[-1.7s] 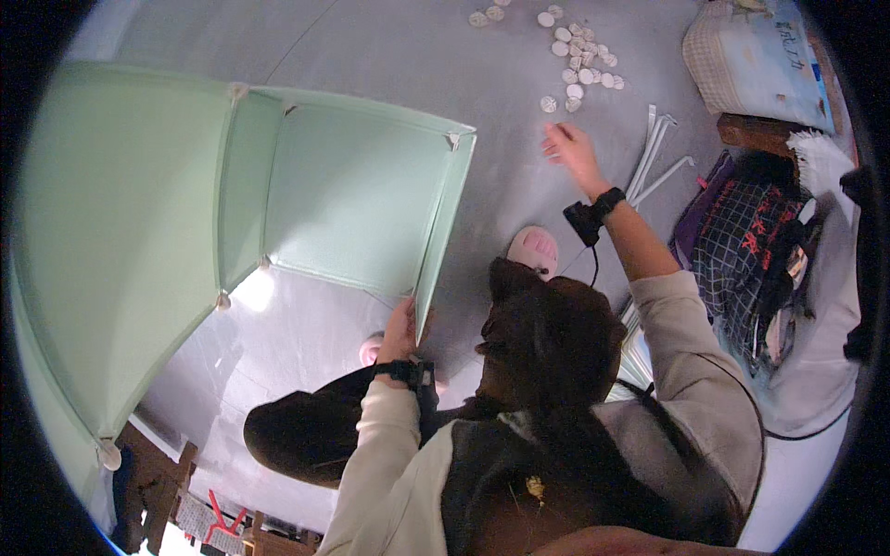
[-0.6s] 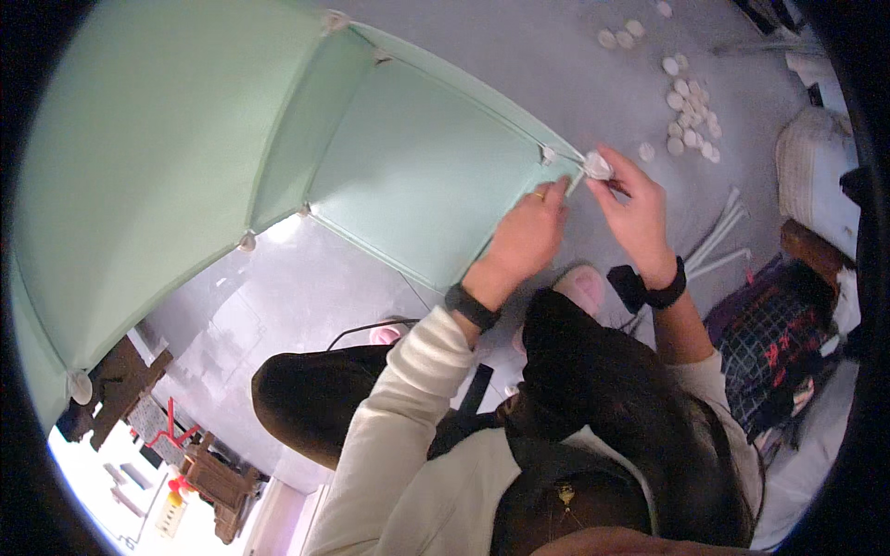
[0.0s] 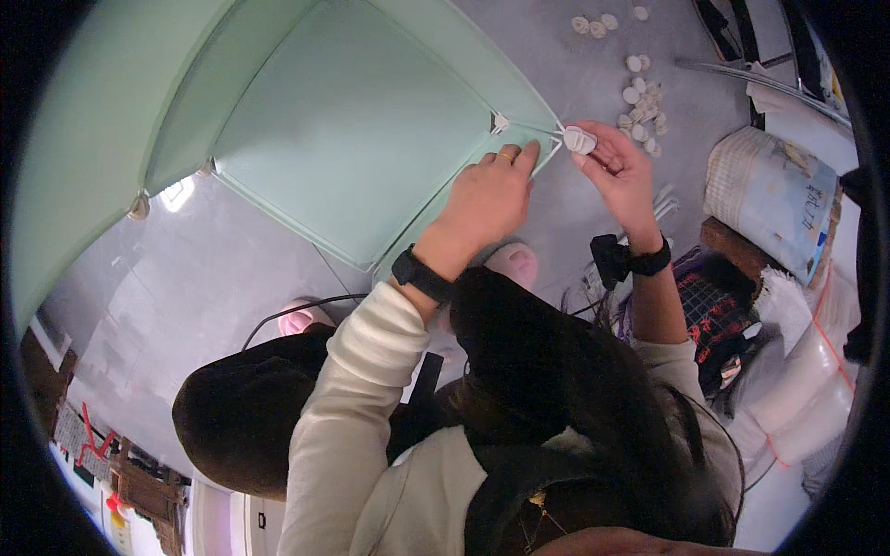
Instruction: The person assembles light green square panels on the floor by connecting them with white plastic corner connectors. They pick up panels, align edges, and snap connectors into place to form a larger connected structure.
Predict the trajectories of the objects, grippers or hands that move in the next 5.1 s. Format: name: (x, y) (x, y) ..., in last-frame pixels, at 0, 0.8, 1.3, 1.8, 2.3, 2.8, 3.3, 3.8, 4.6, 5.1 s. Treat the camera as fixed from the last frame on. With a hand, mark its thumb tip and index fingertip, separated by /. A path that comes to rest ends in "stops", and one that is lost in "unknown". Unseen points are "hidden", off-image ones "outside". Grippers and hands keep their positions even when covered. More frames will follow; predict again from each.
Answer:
light green cube cabinet assembly: (229, 97) (248, 157) (269, 189) (267, 188) (274, 183) (278, 182) (282, 182) (280, 178) (277, 120) (192, 88)
white round plastic connector: (578, 140) (575, 135) (583, 130) (588, 137) (587, 139) (579, 134) (578, 131) (570, 133) (562, 137) (560, 133)
left hand: (526, 185)/(530, 145) (533, 178)/(534, 149) (528, 178)/(535, 152) (529, 179)/(536, 150) (528, 179)/(535, 151) (527, 176)/(534, 148) (526, 177)/(533, 148) (525, 177)/(532, 147) (525, 176)/(527, 149) (514, 111)/(511, 93)
right hand: (578, 158)/(578, 123) (578, 154)/(578, 118) (591, 144)/(590, 105) (596, 150)/(597, 116) (593, 155)/(598, 122) (585, 148)/(586, 115) (585, 145)/(585, 113) (575, 148)/(582, 115) (558, 157)/(568, 124) (600, 88)/(569, 85)

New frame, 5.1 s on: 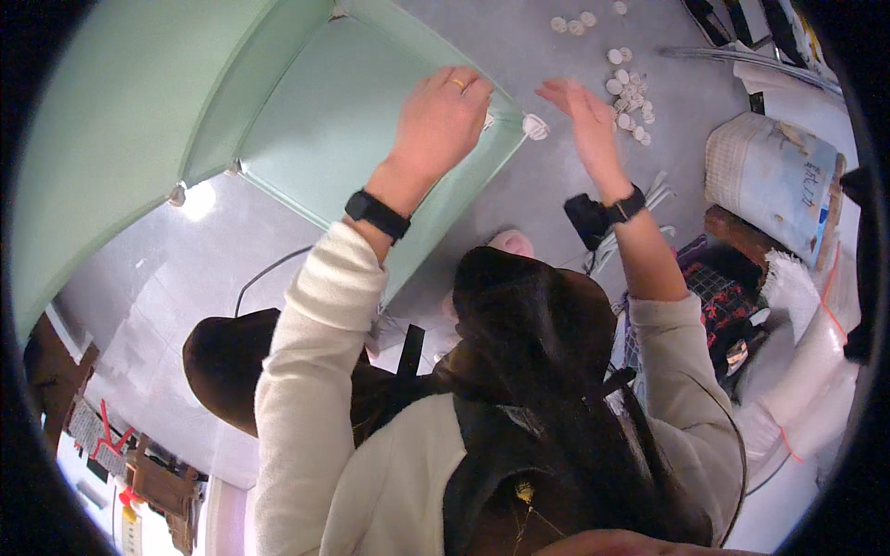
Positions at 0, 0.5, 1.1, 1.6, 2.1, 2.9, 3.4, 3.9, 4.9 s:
light green cube cabinet assembly: (229, 104) (225, 63) (209, 51) (213, 56) (232, 43) (228, 38) (236, 89) (229, 119) (239, 94)
white round plastic connector: (535, 126) (510, 99) (505, 98) (512, 122) hidden hidden hidden hidden hidden
white round plastic connector: hidden (582, 124) (582, 124) (582, 124) (582, 124) (579, 175) (469, 234) (472, 227) (470, 218)
left hand: (493, 110)/(491, 95) (476, 95)/(481, 92) (474, 91)/(484, 91) (465, 192)/(452, 185) (468, 186)/(451, 192) (426, 165)/(433, 178) (452, 207)/(455, 204) stops
right hand: (571, 83)/(546, 83) (521, 77)/(501, 92) (519, 74)/(509, 92) (537, 73)/(501, 80) (490, 77)/(484, 90) (569, 180)/(585, 168) (463, 247)/(477, 225) (469, 235)/(471, 218) (470, 228)/(473, 218)

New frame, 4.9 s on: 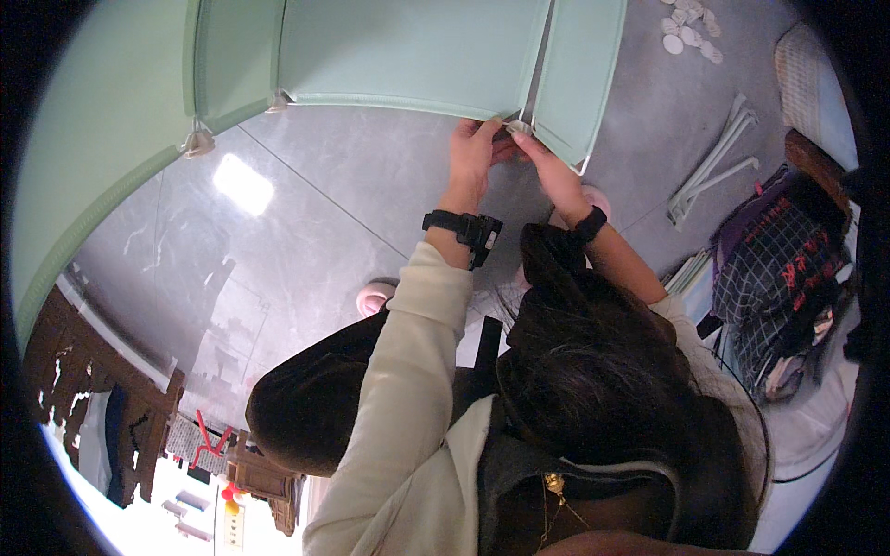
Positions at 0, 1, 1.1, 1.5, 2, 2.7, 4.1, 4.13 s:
light green cube cabinet assembly: (216, 63) (217, 71) (218, 75) (212, 89) (213, 104) (213, 94) (199, 82) (195, 80)
left hand: (497, 119)/(498, 114) (507, 115)/(505, 111) (510, 119)/(505, 111) (517, 135)/(499, 110) (511, 127)/(506, 115) (514, 125)/(505, 119) (500, 130)/(496, 125) (500, 129)/(496, 124)
right hand: (519, 138)/(522, 128) (537, 152)/(545, 128) (542, 154)/(550, 131) (544, 143)/(551, 145) (545, 140)/(548, 142) (533, 139)/(537, 144) (496, 85)/(496, 74) (496, 84)/(496, 74)

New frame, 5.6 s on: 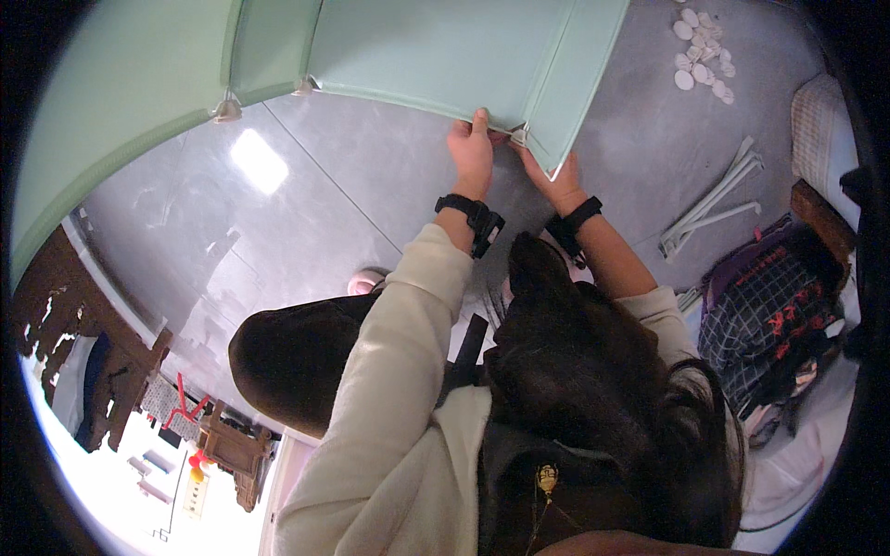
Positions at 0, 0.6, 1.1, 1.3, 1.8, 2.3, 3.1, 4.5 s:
light green cube cabinet assembly: (236, 56) (216, 16) outside outside outside outside outside (47, 142)
light green square panel: hidden hidden hidden hidden hidden (606, 349) (619, 349) (856, 302)
left hand: (481, 109)/(487, 116) (295, 88)/(277, 94) (283, 88)/(277, 81) (287, 94)/(284, 88) (277, 89)/(272, 79) (255, 69)/(249, 63) (265, 78)/(260, 68) (477, 167)/(515, 121)
right hand: (517, 149)/(524, 135) (523, 154)/(540, 133) (523, 147)/(525, 134) (520, 157)/(522, 143) (563, 175)/(565, 161) (581, 353)/(583, 353) (597, 332)/(592, 334) (717, 432)/(740, 425)

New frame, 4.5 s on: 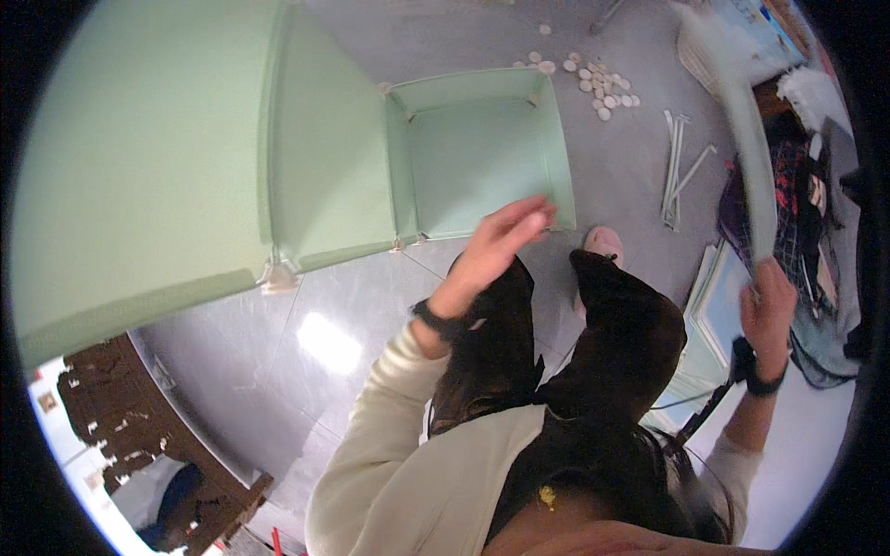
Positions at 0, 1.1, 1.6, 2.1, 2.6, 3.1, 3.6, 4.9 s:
light green cube cabinet assembly: (334, 160) (334, 160) (334, 160) (334, 160) (334, 160) (334, 160) (334, 160) (324, 217)
light green square panel: (744, 139) (503, 158) (554, 109) (550, 179) (500, 164) (490, 171) (488, 155) (473, 162)
left hand: (531, 217)/(537, 204) (449, 239)/(449, 237) (428, 191)/(468, 168) (467, 198)/(481, 188) (455, 225)/(455, 217) (448, 222)/(442, 212) (406, 261)/(389, 269) (406, 232)/(395, 238)
right hand: (750, 293)/(756, 273) (584, 157)/(575, 156) (643, 135)/(639, 121) (644, 151)/(634, 144) (584, 161)/(576, 156) (570, 156)/(564, 153) (562, 148)/(555, 146) (560, 139)/(558, 140)

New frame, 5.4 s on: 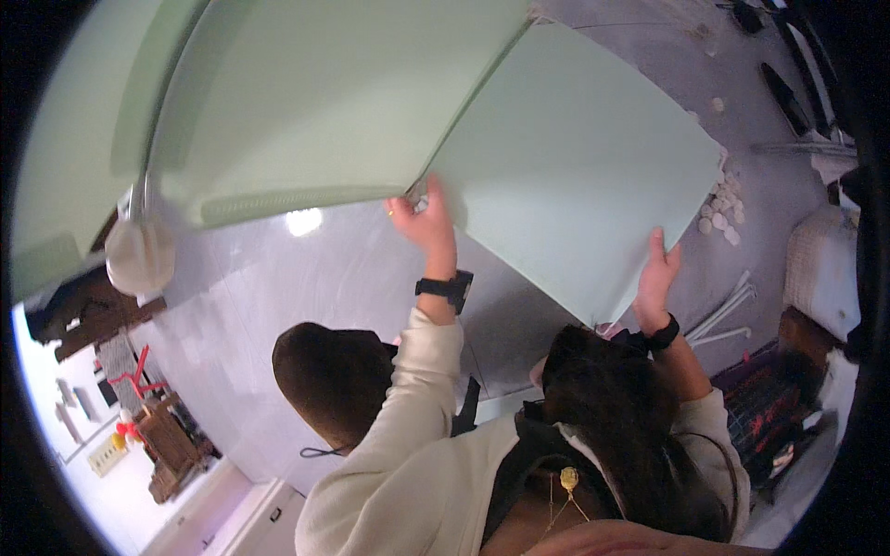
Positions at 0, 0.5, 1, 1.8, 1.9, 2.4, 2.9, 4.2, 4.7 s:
light green cube cabinet assembly: (341, 97) (365, 54) (348, 56) (354, 44) (354, 44) (286, 3) (283, 2) (389, 19) (395, 21)
white round plastic connector: (722, 156) (722, 156) hidden hidden hidden hidden (708, 140) (691, 133) (683, 132)
light green square panel: (577, 167) (585, 171) (580, 170) (568, 163) (568, 162) (598, 166) (624, 157) (592, 183) (593, 181)
left hand: (432, 177)/(415, 175) (424, 181)/(404, 174) (412, 179)/(401, 180) (431, 217)/(417, 223) (469, 235)/(460, 231) (495, 2)/outside (488, 5)/(480, 3) (672, 121)/(672, 110) (672, 127)/(664, 118)
right hand: (658, 231)/(654, 224) (672, 223)/(672, 211) (710, 147)/(704, 136) (696, 142)/(694, 134) (695, 142)/(694, 134) (687, 138)/(688, 131) (689, 138)/(690, 129) (693, 151)/(702, 132) (679, 141)/(680, 119)

